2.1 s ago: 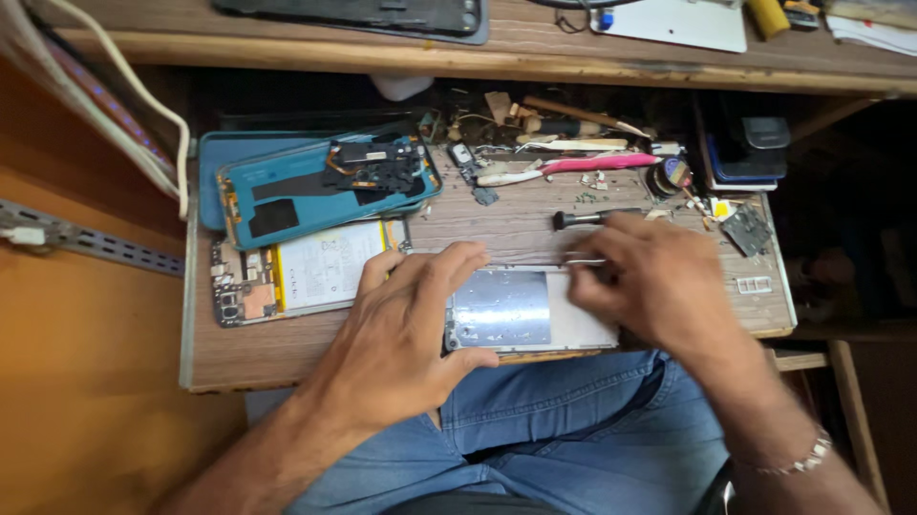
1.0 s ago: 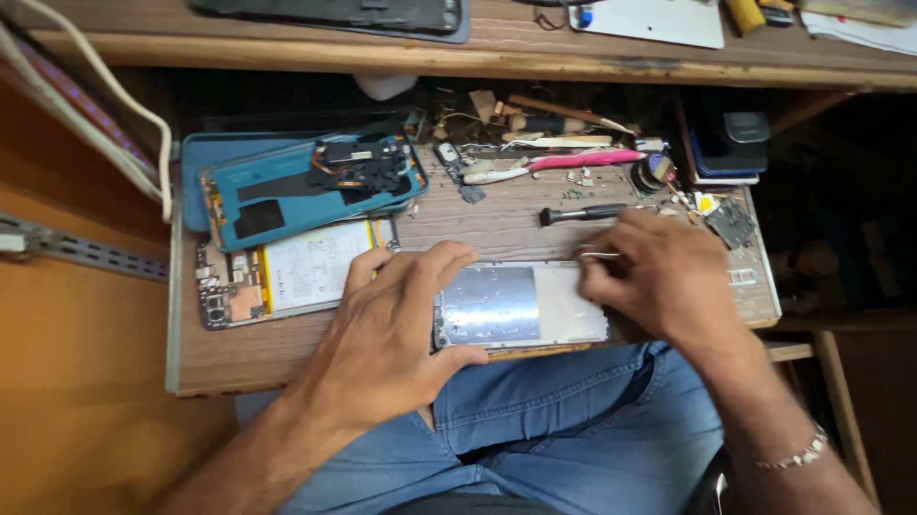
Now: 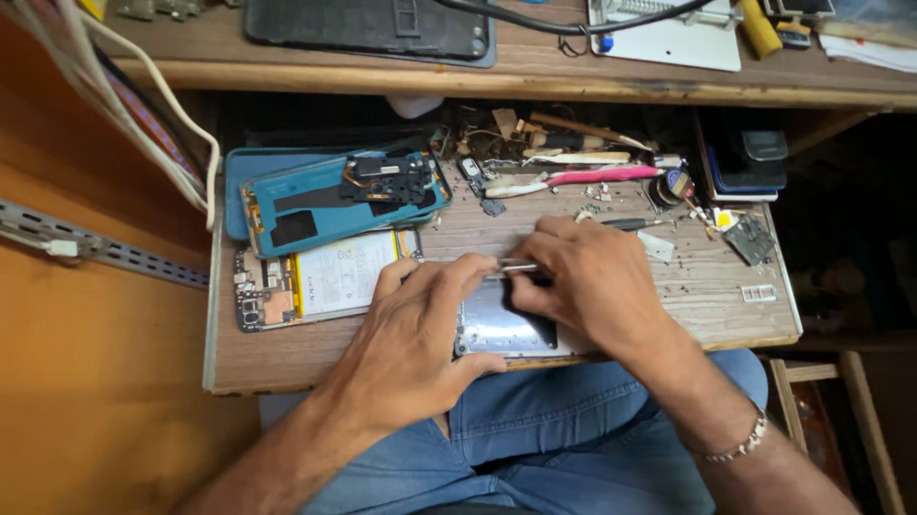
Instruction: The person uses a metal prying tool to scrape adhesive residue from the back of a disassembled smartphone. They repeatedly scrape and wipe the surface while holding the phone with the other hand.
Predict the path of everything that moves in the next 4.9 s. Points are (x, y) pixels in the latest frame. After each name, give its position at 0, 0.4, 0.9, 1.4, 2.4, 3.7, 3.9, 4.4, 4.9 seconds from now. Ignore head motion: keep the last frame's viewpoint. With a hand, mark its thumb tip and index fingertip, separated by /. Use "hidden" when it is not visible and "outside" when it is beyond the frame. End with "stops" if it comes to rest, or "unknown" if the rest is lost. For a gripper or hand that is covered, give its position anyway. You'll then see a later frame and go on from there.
thin metal prying tool: (524, 267) (519, 263) (517, 263) (521, 267) (527, 275) (538, 264) (561, 255) (700, 269) (581, 279)
left hand: (499, 369)/(483, 260) (502, 366)/(485, 259) (498, 367)/(485, 261) (499, 364)/(480, 269) (498, 371)/(463, 237) (498, 373)/(457, 230) (500, 374)/(459, 230) (501, 375)/(456, 238) (487, 375)/(431, 232)
right hand: (520, 285)/(526, 261) (513, 283)/(518, 258) (512, 283)/(519, 256) (509, 287)/(516, 257) (512, 280)/(505, 269) (521, 271)/(532, 259) (545, 262)/(561, 256) (663, 281)/(686, 245) (557, 288)/(560, 260)

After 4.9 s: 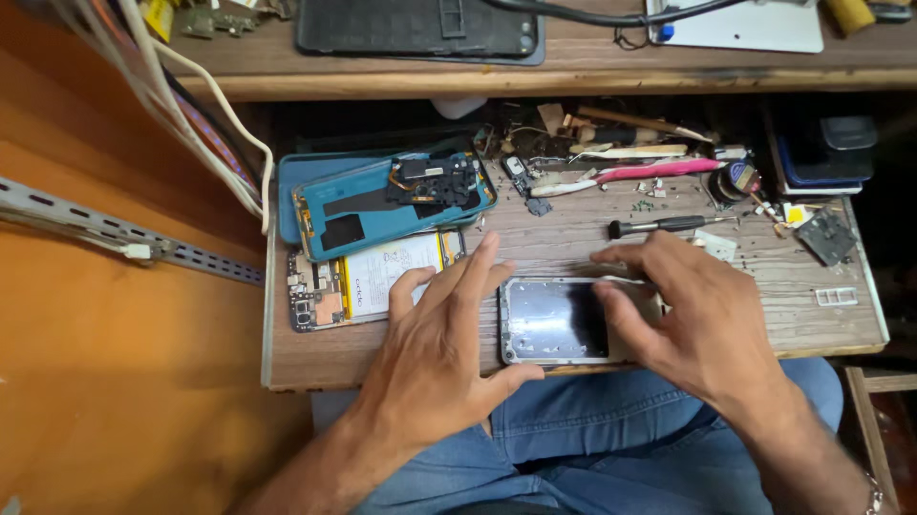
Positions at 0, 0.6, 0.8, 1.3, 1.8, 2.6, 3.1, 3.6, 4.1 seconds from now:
silver smartphone frame: (593, 322) (587, 313) (585, 308) (585, 304) (580, 310) (577, 317) stops
thin metal prying tool: (636, 283) (620, 293) (626, 295) (629, 295) (630, 295) (615, 290) (619, 289) (609, 286) (592, 268)
right hand: (610, 292)/(613, 263) (629, 311)/(592, 279) (619, 305)/(595, 283) (623, 311)/(596, 286) (618, 305)/(577, 279) (605, 303)/(565, 285) (596, 296)/(566, 280) (600, 298)/(557, 281) (584, 266)/(572, 243)

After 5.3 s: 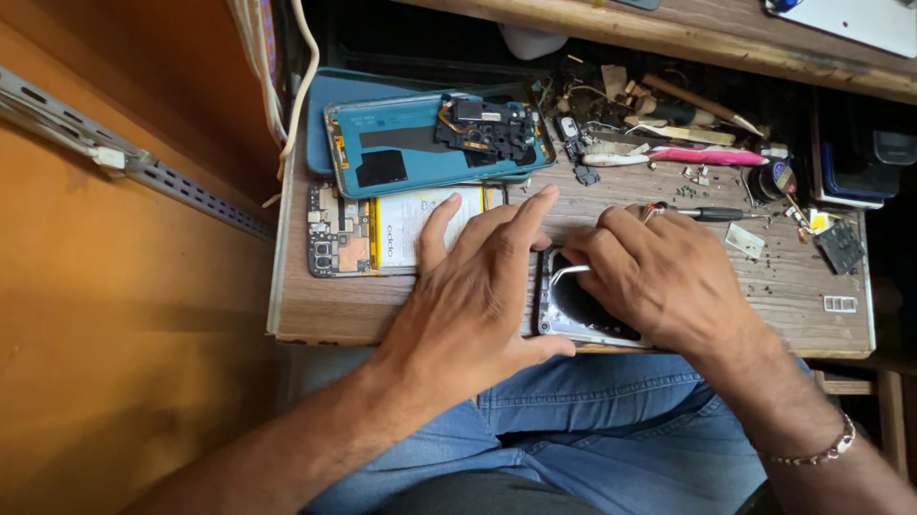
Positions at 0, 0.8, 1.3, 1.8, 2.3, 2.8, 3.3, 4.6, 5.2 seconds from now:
silver smartphone frame: (619, 315) (625, 309) (624, 308) (630, 303) (631, 301) (632, 301) (631, 303) (635, 290) (636, 288)
thin metal prying tool: (576, 269) (601, 235) (603, 232) (641, 241) (678, 282) (740, 330) (852, 286) (664, 286) (672, 283)
right hand: (578, 272)/(596, 250) (581, 253)/(586, 240) (580, 250)/(580, 235) (609, 257)/(612, 251) (642, 293)/(643, 290) (708, 345)/(704, 344) (795, 274)/(806, 263) (660, 323)/(640, 275) (649, 305)/(639, 265)

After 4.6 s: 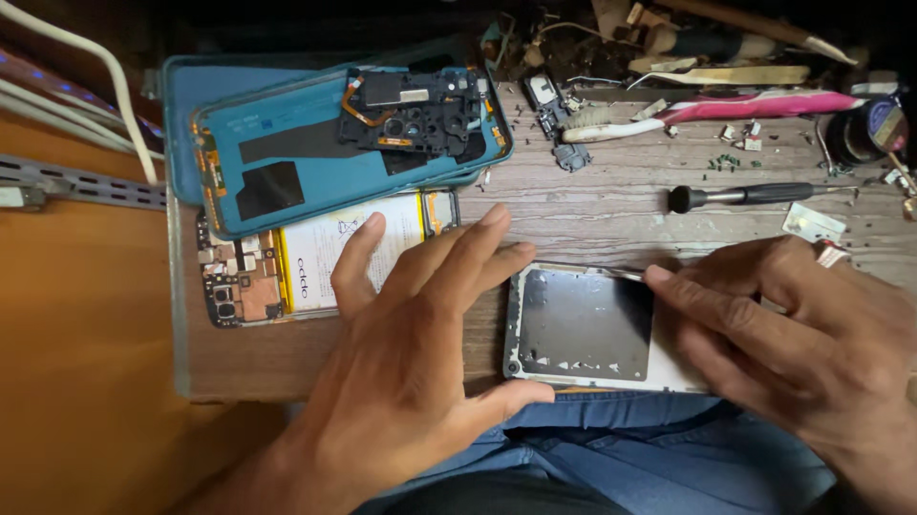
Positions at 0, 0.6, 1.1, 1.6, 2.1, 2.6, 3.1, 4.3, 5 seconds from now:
thin metal prying tool: (695, 290) (703, 293) (674, 278) (647, 276) (646, 270) (663, 267) (640, 265) (660, 267) (772, 239)
left hand: (547, 407)/(485, 221) (546, 406)/(489, 224) (538, 396)/(488, 222) (536, 390)/(490, 222) (538, 393)/(487, 218) (534, 389)/(490, 214) stops
right hand: (689, 336)/(662, 279) (673, 318)/(655, 272) (677, 333)/(640, 273) (654, 337)/(622, 261) (641, 309)/(621, 254) (666, 315)/(640, 262) (645, 314)/(615, 269) (652, 304)/(619, 264) (776, 259)/(788, 202)

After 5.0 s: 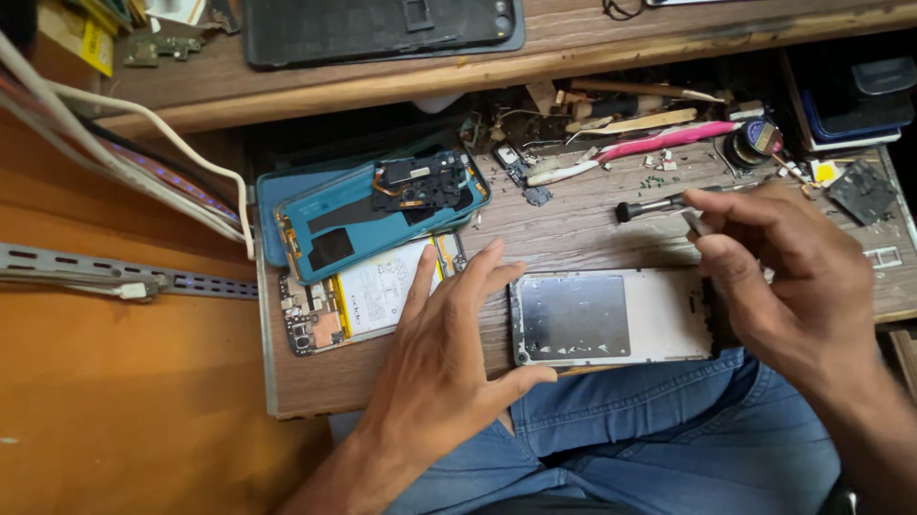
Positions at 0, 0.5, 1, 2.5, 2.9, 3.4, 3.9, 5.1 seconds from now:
silver smartphone frame: (613, 316) (621, 317) (614, 298) (626, 322) (627, 322) (632, 325) stops
thin metal prying tool: (699, 229) (696, 264) (708, 253) (610, 270) (615, 271) (657, 288) (639, 286) (636, 286)
left hand: (549, 378)/(491, 249) (550, 373)/(505, 275) (580, 300)/(554, 215) (588, 299)/(595, 273) (592, 298)/(596, 269) (592, 306)/(591, 290) stops
right hand: (706, 243)/(703, 201) (660, 287)/(674, 245) (666, 266)/(663, 264) (624, 286)/(598, 268) (619, 282)/(598, 267) (644, 299)/(628, 275) (657, 307)/(629, 278) (650, 315)/(633, 288)

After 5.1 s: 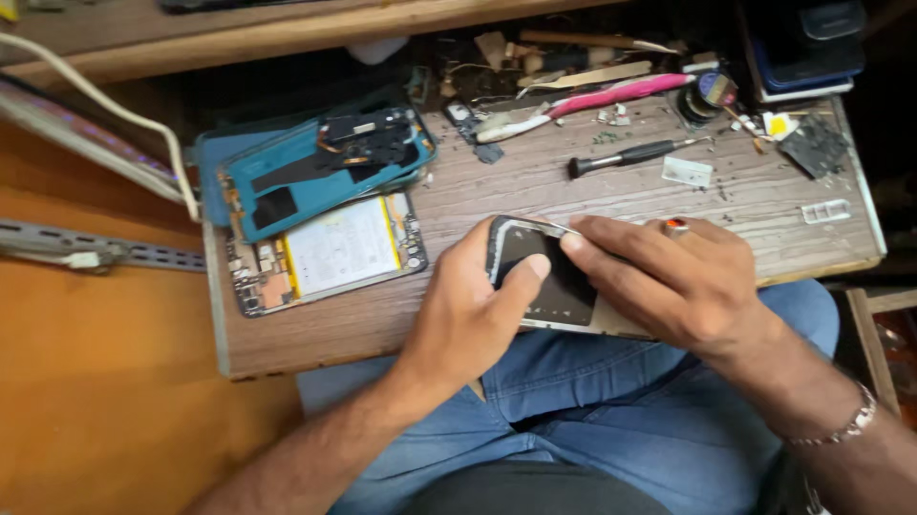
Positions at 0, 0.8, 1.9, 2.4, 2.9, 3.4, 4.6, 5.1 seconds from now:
thin metal prying tool: (587, 240) (564, 234) (674, 261) (671, 266) (620, 254) (649, 254) (617, 244) (638, 246)
right hand: (603, 270)/(584, 242) (593, 268)/(565, 237) (652, 262)/(642, 240) (661, 280)/(642, 252) (643, 284)/(616, 251) (645, 278)/(630, 247) (628, 278)/(608, 253) (638, 276)/(628, 255)

